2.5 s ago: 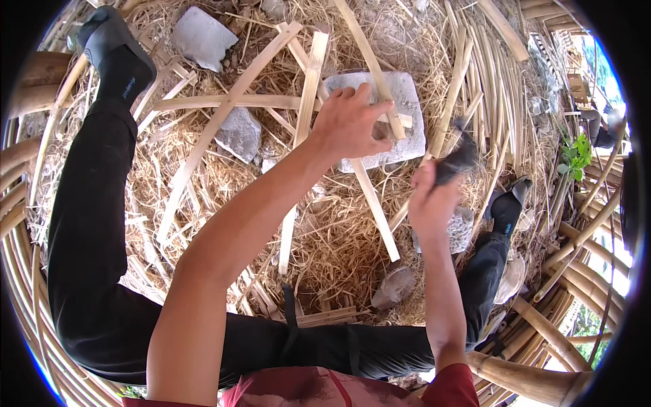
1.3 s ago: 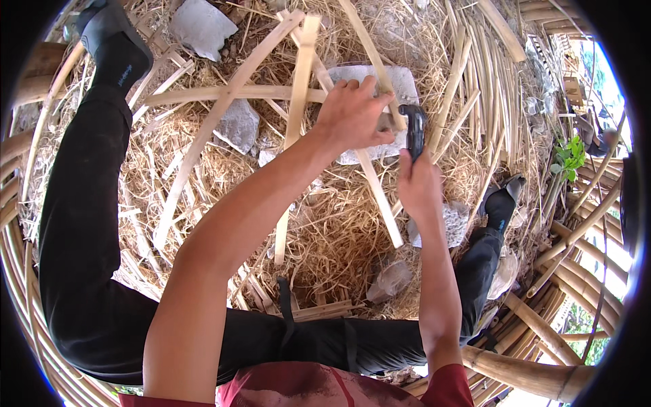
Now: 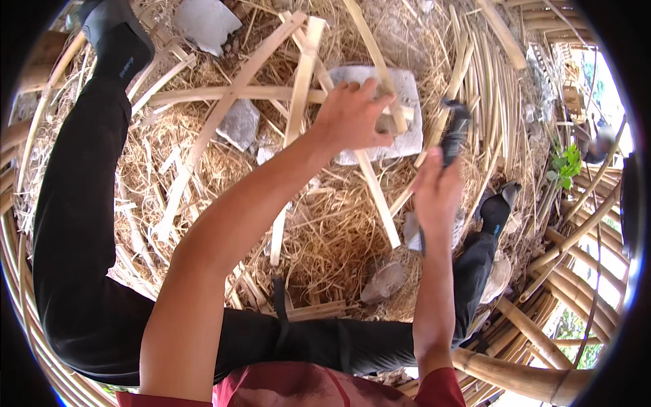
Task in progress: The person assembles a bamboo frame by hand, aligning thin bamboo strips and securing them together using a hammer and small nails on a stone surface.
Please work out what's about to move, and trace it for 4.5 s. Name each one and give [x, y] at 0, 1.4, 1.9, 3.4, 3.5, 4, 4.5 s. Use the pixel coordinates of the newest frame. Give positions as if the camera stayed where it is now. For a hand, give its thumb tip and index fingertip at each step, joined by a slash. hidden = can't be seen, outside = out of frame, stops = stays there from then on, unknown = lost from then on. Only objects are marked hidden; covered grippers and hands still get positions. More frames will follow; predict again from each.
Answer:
black claw hammer: [453, 134] [471, 166] [453, 134] [415, 131] [435, 143] [394, 212] [366, 202]
frame of crossed bamboo strips: [277, 93] [292, 94] [292, 93] [297, 92] [298, 93] [360, 134] [342, 84]
pale thin bamboo strip: [293, 130] [268, 132] [274, 126] [277, 127] [275, 130] [270, 167] [252, 199]
left hand: [380, 141]/[387, 101] [387, 138]/[394, 100] [385, 133]/[390, 95] [385, 134]/[392, 102] [385, 138]/[391, 105] [397, 154]/[390, 127] [378, 29]/[348, 78]
right hand: [432, 151]/[430, 158] [440, 153]/[440, 155] [439, 150]/[434, 160] [410, 152]/[414, 161] [418, 160]/[417, 167] [388, 229]/[392, 221] [363, 230]/[372, 203]

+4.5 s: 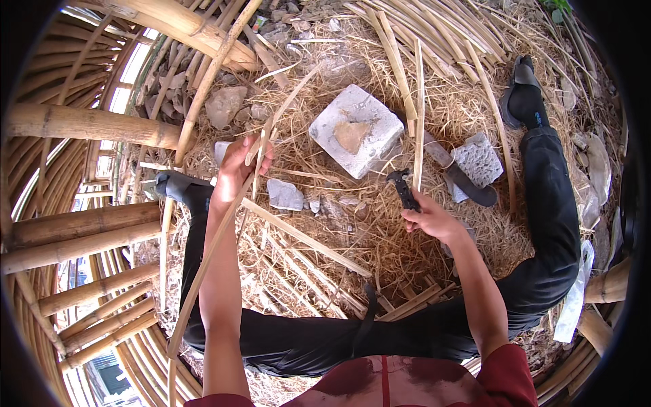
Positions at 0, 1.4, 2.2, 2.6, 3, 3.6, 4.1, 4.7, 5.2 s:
frame of crossed bamboo strips: [259, 158] [341, 171] [357, 154] [358, 157] [332, 144] [279, 126] [231, 88] [253, 140] [250, 170]
long flat bamboo strip: [500, 122] [500, 122] [500, 122] [500, 122] [500, 122] [500, 122] [489, 96] [449, 74] [376, 108]
pale thin bamboo strip: [295, 232] [285, 218] [304, 254] stops
left hand: [241, 135]/[267, 151] [423, 226]/[416, 207] [395, 174]/[382, 166] [388, 178]/[378, 164] [365, 167]/[353, 150] [313, 145]/[299, 131] [239, 119]/[231, 96] [239, 171]/[240, 149] [238, 189]/[241, 164]
right hand: [401, 214]/[407, 190] [457, 135]/[435, 139] [464, 129]/[444, 133] [448, 137]/[428, 143] [464, 128]/[438, 132] [523, 147]/[516, 146] [496, 138]/[503, 130] [468, 120]/[462, 107] [406, 171]/[402, 158]

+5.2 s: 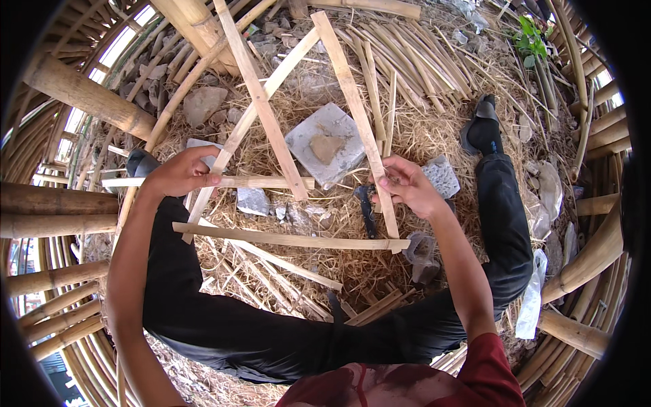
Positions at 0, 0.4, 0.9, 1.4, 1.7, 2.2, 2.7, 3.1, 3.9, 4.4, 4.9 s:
frame of crossed bamboo strips: [232, 163] [230, 160] [240, 136] [246, 129] [246, 131] [241, 135] [237, 138] [241, 141] [263, 156] [271, 169] [267, 166]
long flat bamboo strip: [362, 120] [365, 125] [369, 117] [362, 101] [366, 104] [368, 108] [355, 117] [353, 132] [360, 174] [361, 187] [358, 188]
left hand: [218, 179]/[222, 156] [222, 171]/[222, 152] [233, 151]/[230, 137] [237, 147]/[231, 133] [238, 149]/[231, 135] [237, 145]/[233, 131] [231, 147]/[228, 133] [231, 153]/[230, 135] [258, 165]/[257, 155] [270, 161]/[268, 150] [308, 110]/[291, 114]
right hand: [380, 179]/[376, 168] [382, 172]/[377, 158] [384, 152]/[385, 139] [386, 155]/[385, 141] [387, 158]/[386, 145] [386, 156]/[384, 146] [376, 158]/[373, 149] [369, 171]/[363, 163] [373, 200]/[368, 193] [373, 207]/[370, 202] [368, 212]/[366, 208]

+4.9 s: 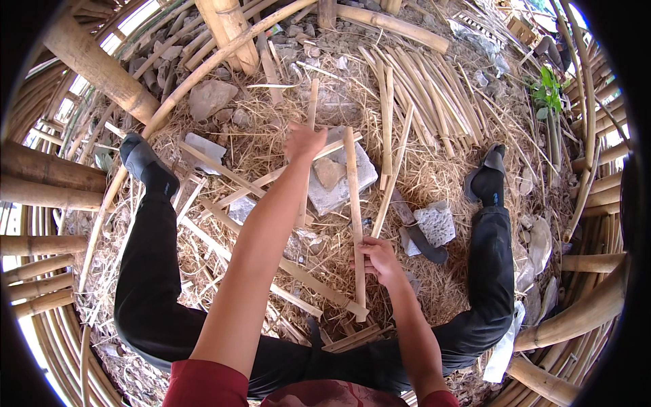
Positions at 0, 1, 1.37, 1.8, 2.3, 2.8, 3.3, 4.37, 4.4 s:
frame of crossed bamboo strips: [267, 180] [256, 133] [262, 121] [311, 80] [355, 18] [322, 115] [258, 159] [276, 178] [273, 177]
long flat bamboo strip: [356, 222] [363, 182] [376, 184] [409, 208] [343, 243] [339, 268] [390, 196] [394, 241] [391, 245]
left hand: [319, 130]/[301, 130] [390, 104]/[308, 81] [423, 120]/[334, 76] [464, 175]/[409, 91] [445, 156]/[430, 77] [390, 158]/[370, 130] [376, 124]/[321, 115] [402, 164]/[354, 129] [412, 168]/[367, 127]
right hand: [361, 246]/[359, 241] [348, 242]/[347, 234] [346, 248]/[349, 234] [483, 166]/[473, 160] [468, 145]/[451, 145] [404, 177]/[398, 178] [411, 108]/[400, 119] [440, 152]/[427, 145] [446, 154]/[432, 146]

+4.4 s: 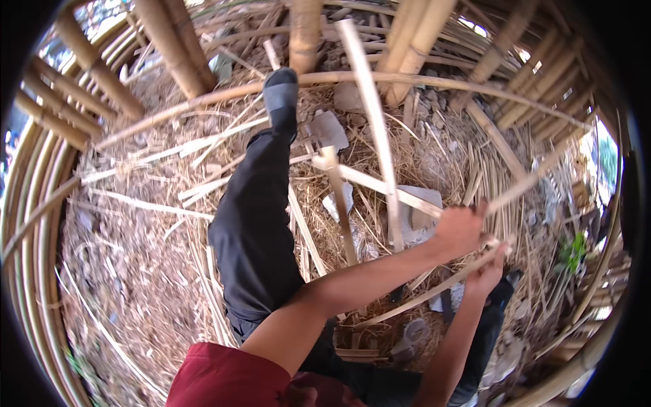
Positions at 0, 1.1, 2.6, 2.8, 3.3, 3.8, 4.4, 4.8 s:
frame of crossed bamboo strips: [395, 193] [419, 200] [358, 210] [346, 217] [340, 227] stops
long flat bamboo strip: [435, 290] [470, 290] [391, 288] [396, 292] [396, 296] [400, 301] [400, 287] [399, 293]
left hand: [488, 241]/[476, 202] [503, 228]/[484, 187] [419, 222]/[420, 215] [415, 219]/[416, 210] [408, 225]/[408, 215] stops
right hand: [504, 244]/[498, 236] [520, 238]/[504, 249] [420, 218]/[413, 224] [417, 213]/[411, 218] [411, 229]/[411, 233] [415, 229]/[417, 224] [435, 251]/[435, 248] [430, 330]/[429, 331]

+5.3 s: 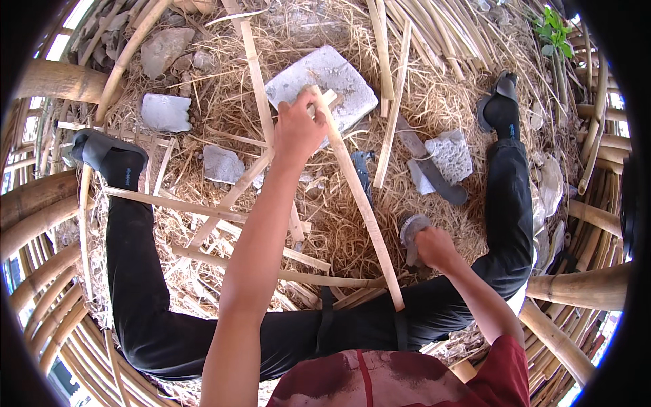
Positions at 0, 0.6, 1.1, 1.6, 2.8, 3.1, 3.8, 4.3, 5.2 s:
porous grey stone chunk: [448, 158] [448, 158] [448, 158] [448, 158] [444, 158] [492, 137] [368, 258] [361, 257] [361, 257]
left hand: [318, 111]/[314, 99] [326, 117]/[315, 99] [326, 113]/[317, 96] [322, 113]/[310, 98] [326, 111]/[314, 96] [332, 107]/[326, 91] [333, 107]/[325, 89] [328, 102]/[322, 93] [329, 104]/[322, 86]
right hand: [422, 245]/[425, 247] [424, 256]/[423, 254] [422, 259]/[421, 253] [442, 210]/[434, 203] [438, 132]/[463, 144] [500, 103]/[522, 105] [368, 235]/[383, 219] [396, 258]/[398, 271] [387, 290]/[391, 281]

